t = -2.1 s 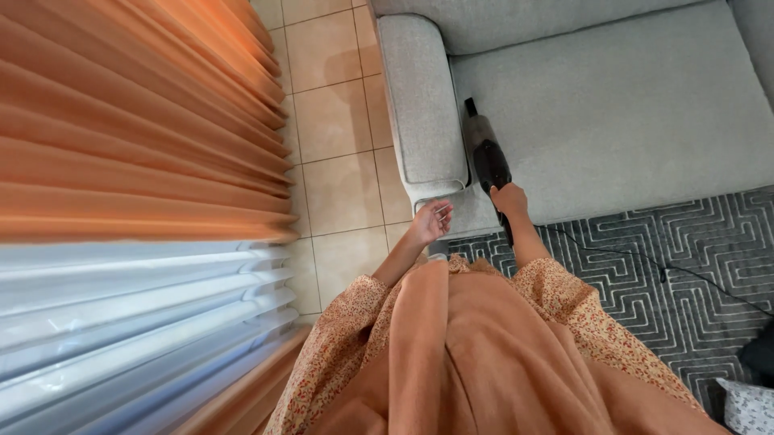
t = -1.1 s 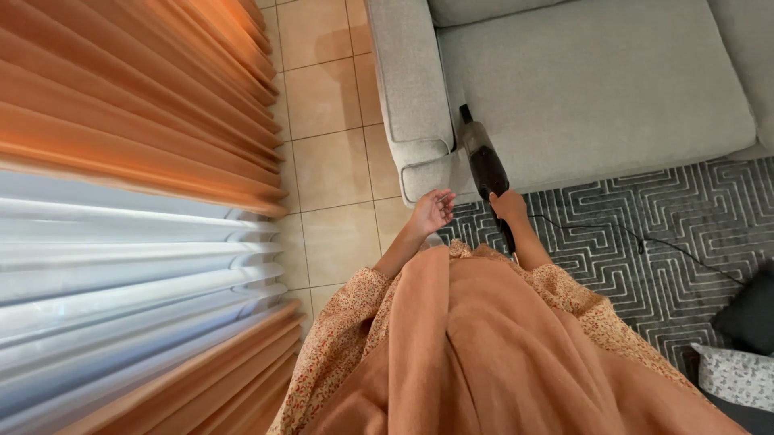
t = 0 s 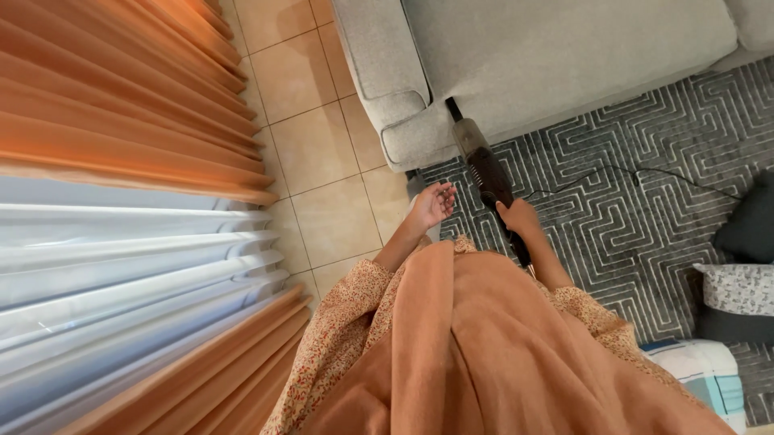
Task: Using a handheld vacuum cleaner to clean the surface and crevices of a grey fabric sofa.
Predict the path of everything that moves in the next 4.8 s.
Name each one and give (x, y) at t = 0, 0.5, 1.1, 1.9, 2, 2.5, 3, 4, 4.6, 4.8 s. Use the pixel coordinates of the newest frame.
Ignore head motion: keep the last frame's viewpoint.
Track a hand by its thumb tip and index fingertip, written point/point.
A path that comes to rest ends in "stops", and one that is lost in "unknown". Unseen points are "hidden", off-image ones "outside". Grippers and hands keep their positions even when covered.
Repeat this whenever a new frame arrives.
black corded stick vacuum cleaner: (485, 168) (500, 180) (516, 202) (483, 86) (474, 69) (480, 63) (470, 92) (455, 123) (461, 132) (464, 140)
left hand: (439, 182)/(450, 183) (445, 181)/(455, 184) (442, 182)/(452, 185) (432, 169)/(442, 168) (436, 166)/(443, 167) (430, 183)/(439, 183) (424, 172)/(431, 171) (400, 145)/(408, 146) (411, 163)/(420, 162) (408, 167)/(419, 168)
right hand: (496, 202)/(509, 221) (513, 216)/(526, 233) (538, 234)/(547, 254) (494, 120)/(498, 126) (485, 98)/(489, 105) (494, 80)/(497, 98) (483, 117)/(484, 134) (469, 147)/(472, 165) (473, 157)/(474, 175) (473, 162)/(474, 180)

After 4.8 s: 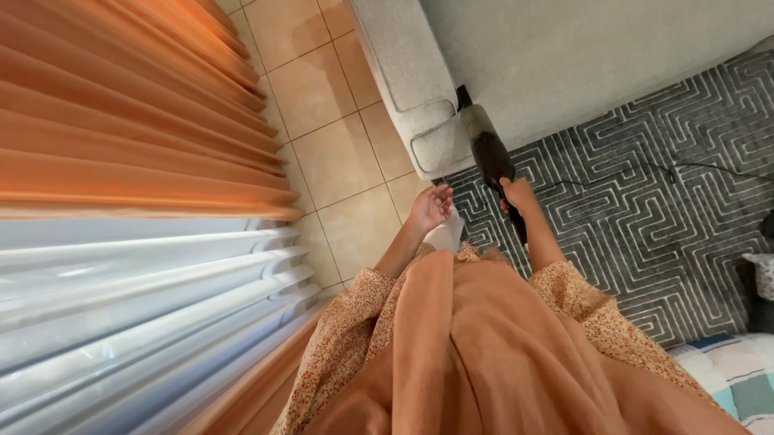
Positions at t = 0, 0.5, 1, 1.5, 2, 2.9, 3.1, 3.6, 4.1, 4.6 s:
black corded stick vacuum cleaner: (491, 156) (509, 181) (519, 200) (525, 218) (516, 197) (509, 186) (516, 197) (517, 220) (497, 190) (494, 186)
left hand: (436, 184)/(446, 185) (441, 190)/(451, 191) (445, 187)/(456, 188) (448, 186)/(459, 187) (449, 186)/(459, 188) (449, 186)/(460, 187) (450, 187)/(461, 189) (453, 190)/(462, 194) (461, 203)/(469, 207) (474, 193)/(475, 199)
right hand: (501, 178)/(503, 195) (526, 207)/(524, 224) (538, 231)/(535, 248) (548, 248)/(544, 265) (545, 226)/(541, 241) (531, 215)/(529, 231) (542, 227)/(538, 244) (539, 247)/(536, 265) (516, 217)/(514, 233) (511, 214)/(508, 231)

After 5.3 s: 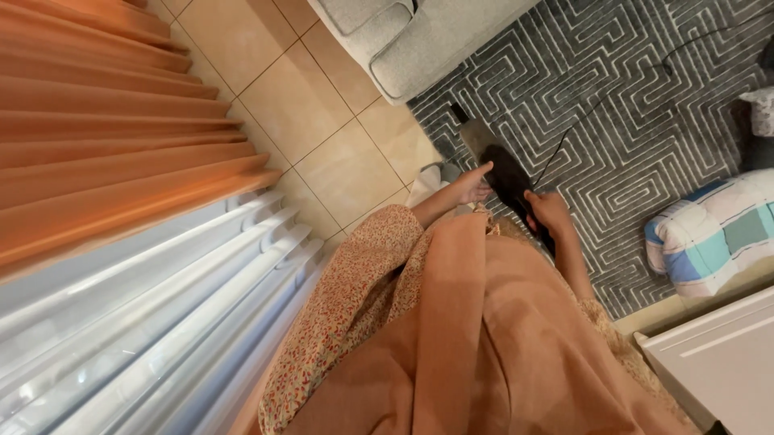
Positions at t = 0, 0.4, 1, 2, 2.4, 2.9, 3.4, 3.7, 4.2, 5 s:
black corded stick vacuum cleaner: (502, 169) (488, 132) (491, 91) (489, 146) (477, 130) (467, 101) (479, 124) (486, 137) (485, 146) (460, 113)
left hand: (492, 160)/(487, 172) (476, 131)/(484, 146) (480, 119)/(487, 130) (465, 147)/(475, 154) (450, 143)/(461, 149) (440, 136)/(451, 140) (440, 132)/(452, 136) (443, 134)/(455, 139) (446, 141)/(458, 145) (436, 143)/(448, 147)
right hand: (525, 191)/(530, 217) (520, 166)/(516, 181) (519, 118)/(519, 137) (519, 171)/(519, 190) (512, 157)/(514, 175) (497, 119)/(500, 137) (511, 147)/(515, 167) (517, 160)/(519, 178) (516, 168)/(518, 185) (491, 131)/(493, 149)

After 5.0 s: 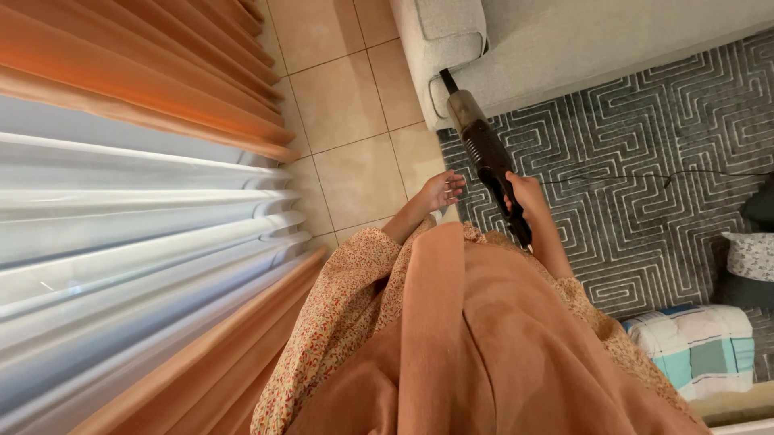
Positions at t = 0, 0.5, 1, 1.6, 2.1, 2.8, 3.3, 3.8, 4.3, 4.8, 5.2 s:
black corded stick vacuum cleaner: (486, 146) (488, 160) (497, 182) (495, 187) (473, 146) (472, 169) (477, 184) (476, 165) (466, 151) (486, 175) (493, 182)
right hand: (508, 172)/(505, 188) (507, 188)/(503, 205) (519, 209)/(515, 227) (519, 213)/(516, 230) (494, 168)/(492, 184) (491, 195)/(488, 212) (498, 209)/(494, 223) (495, 193)/(496, 212) (476, 180)/(488, 191) (492, 203)/(509, 208) (504, 209)/(519, 216)

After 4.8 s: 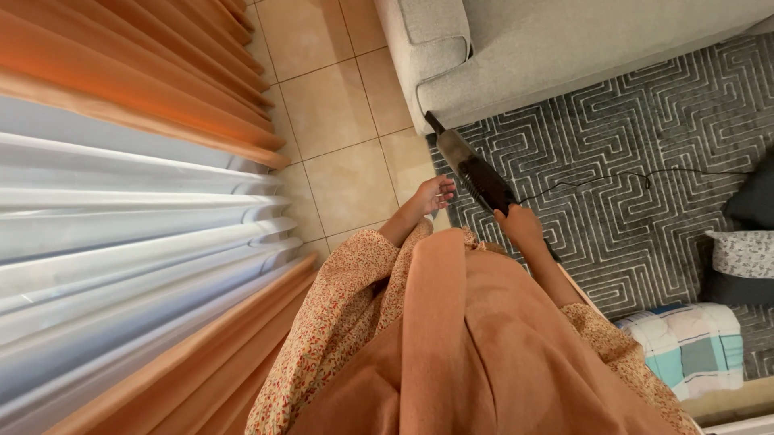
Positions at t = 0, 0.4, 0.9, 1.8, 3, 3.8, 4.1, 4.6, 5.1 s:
black corded stick vacuum cleaner: (487, 184) (494, 190) (483, 197) (463, 168) (480, 189) (471, 190) (467, 184) (473, 181) (477, 177)
left hand: (446, 173)/(454, 181) (444, 176)/(452, 184) (443, 180)/(451, 187) (446, 182)/(452, 188) (440, 190)/(447, 197) (467, 186)/(468, 204) (470, 181)/(468, 197) (478, 178)/(480, 196) (415, 210)/(406, 216)
right hand: (494, 211)/(511, 216) (505, 217)/(521, 224) (499, 224)/(508, 237) (467, 203)/(482, 199) (482, 222)/(497, 212) (481, 231)/(491, 211) (483, 225)/(490, 210) (476, 212)/(492, 216) (477, 209)/(498, 210)

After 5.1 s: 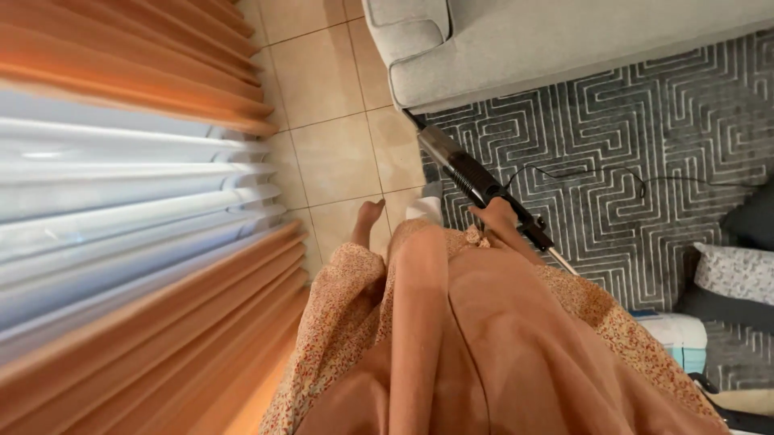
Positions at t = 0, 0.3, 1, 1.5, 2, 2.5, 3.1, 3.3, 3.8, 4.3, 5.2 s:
black corded stick vacuum cleaner: (472, 175) (481, 165) (524, 144) (533, 149) (543, 151) (551, 149) (585, 130) (601, 124) (635, 126) (652, 127) (687, 133)
left hand: (406, 206)/(398, 211) (407, 234)/(403, 223) (467, 168)/(470, 167) (513, 153)/(515, 154) (522, 149)/(525, 152) (523, 149)/(526, 155) (549, 146)/(551, 147) (557, 145)/(558, 146) (568, 143)/(571, 146) (582, 143)/(584, 144) (577, 158)/(578, 160)
right hand: (469, 208)/(491, 210) (498, 202)/(505, 202) (538, 179)/(547, 177) (546, 187)/(557, 180) (561, 187)/(571, 179) (567, 184)/(575, 180) (603, 164)/(613, 158) (618, 163)/(630, 154) (649, 164)/(660, 164) (663, 169)/(675, 169) (699, 175)/(716, 172)

